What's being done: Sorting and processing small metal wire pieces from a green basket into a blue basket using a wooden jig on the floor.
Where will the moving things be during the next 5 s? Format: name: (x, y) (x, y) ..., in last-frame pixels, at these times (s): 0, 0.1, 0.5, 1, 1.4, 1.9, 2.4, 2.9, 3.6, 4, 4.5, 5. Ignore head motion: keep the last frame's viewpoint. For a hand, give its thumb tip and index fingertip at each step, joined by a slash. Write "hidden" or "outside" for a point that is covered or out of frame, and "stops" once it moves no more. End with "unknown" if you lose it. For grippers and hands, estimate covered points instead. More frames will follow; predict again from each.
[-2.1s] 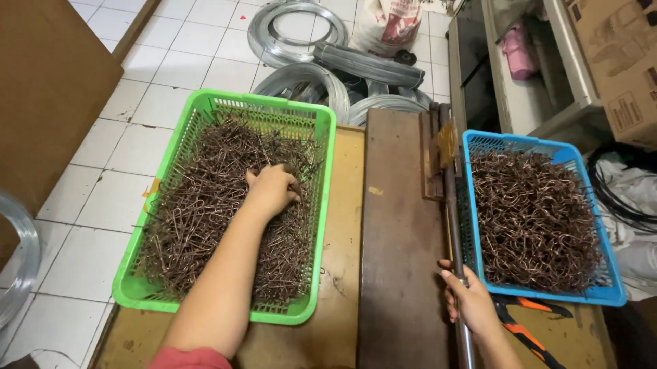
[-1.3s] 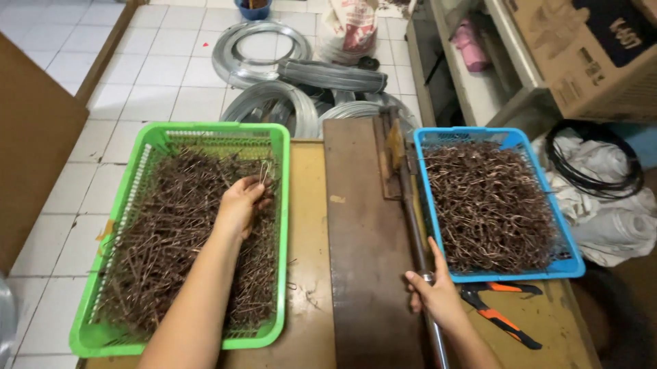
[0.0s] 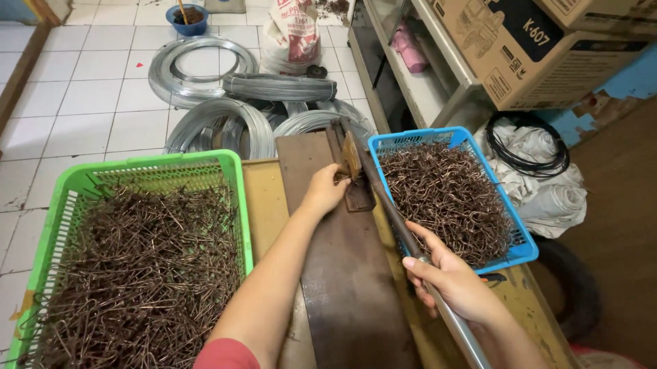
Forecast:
long metal bending lever: (403, 236) (404, 237) (407, 242) (400, 242) (398, 241) (398, 242) (394, 246) (393, 247) (387, 249) (386, 256) (390, 248) (390, 248)
left hand: (345, 183)/(345, 174) (336, 178)/(342, 169) (336, 178)/(336, 172) (343, 175)/(342, 168) (342, 173)/(341, 169) (340, 176)/(342, 172) (341, 177)/(342, 172) (341, 177)/(342, 173) (335, 173)/(338, 150) (432, 252)/(428, 225) (438, 254)/(442, 206) (442, 253)/(441, 202)
right hand: (407, 261)/(403, 225) (406, 263)/(405, 225) (407, 265)/(405, 229) (403, 277)/(405, 239) (401, 277)/(404, 240) (402, 275)/(405, 238) (393, 280)/(400, 243) (393, 282)/(399, 243) (389, 285)/(403, 244) (388, 297)/(422, 242) (389, 283)/(411, 237) (389, 282)/(418, 237)

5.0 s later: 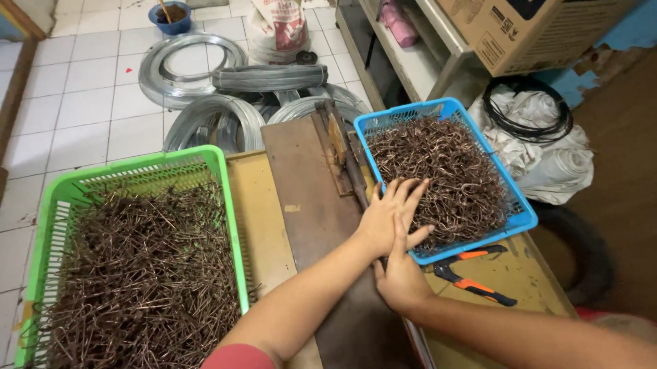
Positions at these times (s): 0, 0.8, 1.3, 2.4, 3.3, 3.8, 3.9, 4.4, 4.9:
small copper-colored wire piece: (340, 153) (340, 153) (334, 157) (335, 158) (330, 169) (328, 179) (334, 203) (339, 166) (425, 119)
left hand: (428, 230)/(424, 179) (406, 205)/(397, 183) (323, 164)/(322, 156) (326, 163)/(326, 158) (320, 173)/(321, 169) (319, 181)/(318, 180) (322, 201)/(325, 203) (329, 173)/(333, 168) (434, 123)/(430, 120)
right hand: (378, 263)/(403, 216) (378, 263)/(401, 218) (378, 264)/(391, 223) (379, 264)/(379, 224) (385, 253)/(392, 209) (386, 254)/(392, 211) (384, 257)/(390, 212) (381, 263)/(380, 224) (389, 263)/(388, 224)

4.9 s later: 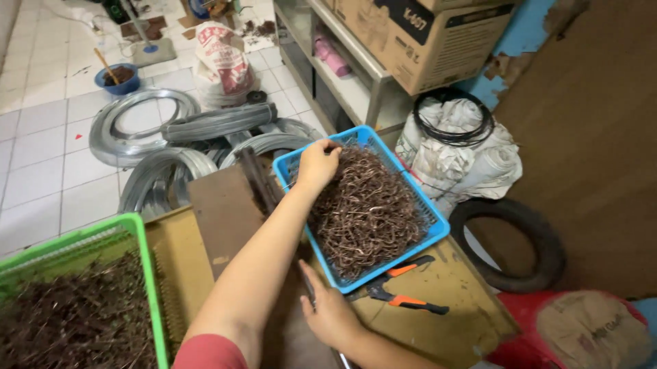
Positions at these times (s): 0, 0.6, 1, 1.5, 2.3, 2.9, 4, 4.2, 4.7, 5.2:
long metal bending lever: (300, 261) (291, 263) (290, 256) (285, 256) (285, 255) (284, 256) (294, 270) (301, 267) (294, 260) (290, 258)
small copper-colored wire piece: hidden hidden hidden hidden hidden hidden (164, 237) (220, 211) (247, 207) (251, 203)
left hand: (338, 151)/(336, 149) (298, 211)/(292, 185) (129, 288)/(91, 282) (133, 302)/(121, 289) (120, 292)/(117, 288) (105, 316)/(85, 303) (147, 238)/(154, 231) (200, 212)/(201, 212) (232, 208)/(238, 205) (242, 204)/(246, 203)
right hand: (308, 301)/(304, 261) (299, 303)/(295, 262) (303, 301)/(301, 262) (300, 301)/(301, 260) (299, 300)/(301, 259) (297, 302)/(298, 261) (296, 303)/(294, 253) (291, 285)/(294, 239) (283, 276)/(282, 233) (285, 283)/(287, 238)

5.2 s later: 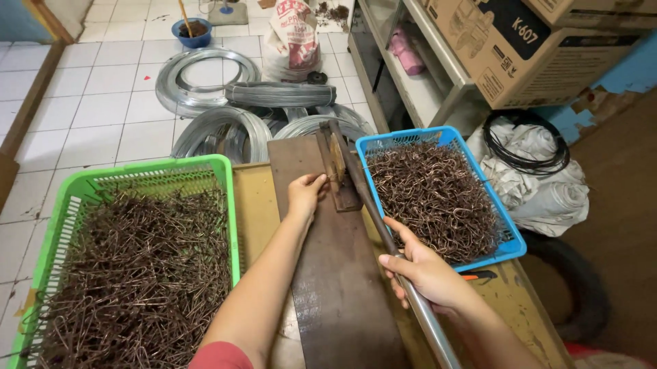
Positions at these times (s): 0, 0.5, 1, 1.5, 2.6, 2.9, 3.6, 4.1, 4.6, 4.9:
long metal bending lever: (387, 239) (378, 245) (376, 250) (370, 245) (373, 239) (372, 249) stops
left hand: (323, 177)/(324, 177) (332, 176)/(334, 174) (332, 178)/(334, 175) (398, 211)/(406, 180) (408, 236)/(421, 196) (402, 234)/(415, 198) (394, 214)/(387, 194) (327, 179)/(326, 179) (327, 180)/(325, 170) (328, 181)/(328, 178)
right hand: (382, 260)/(383, 219) (376, 271)/(381, 235) (375, 271)/(378, 237) (369, 270)/(411, 234) (372, 279)/(379, 235) (372, 284)/(380, 240) (373, 285)/(378, 237) (369, 283)/(381, 246) (371, 280)/(380, 266) (365, 284)/(377, 258)

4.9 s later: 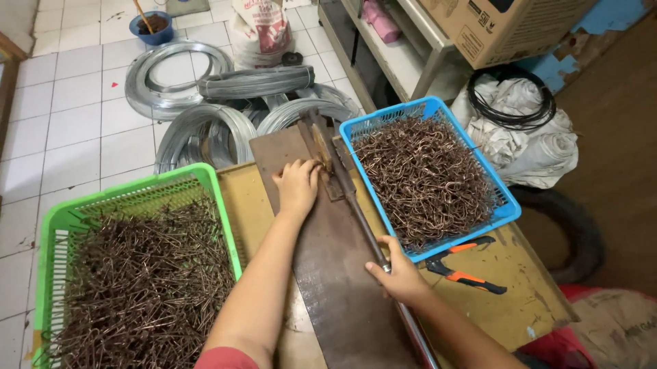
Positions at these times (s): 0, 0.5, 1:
long metal bending lever: (370, 235) (384, 232) (376, 232)
small copper-colored wire piece: (324, 166) (326, 177) (318, 182)
left hand: (318, 168)/(318, 165) (320, 182)/(321, 180) (309, 185)/(311, 186)
right hand: (369, 267)/(378, 239) (386, 243)/(386, 216) (380, 258)/(380, 234)

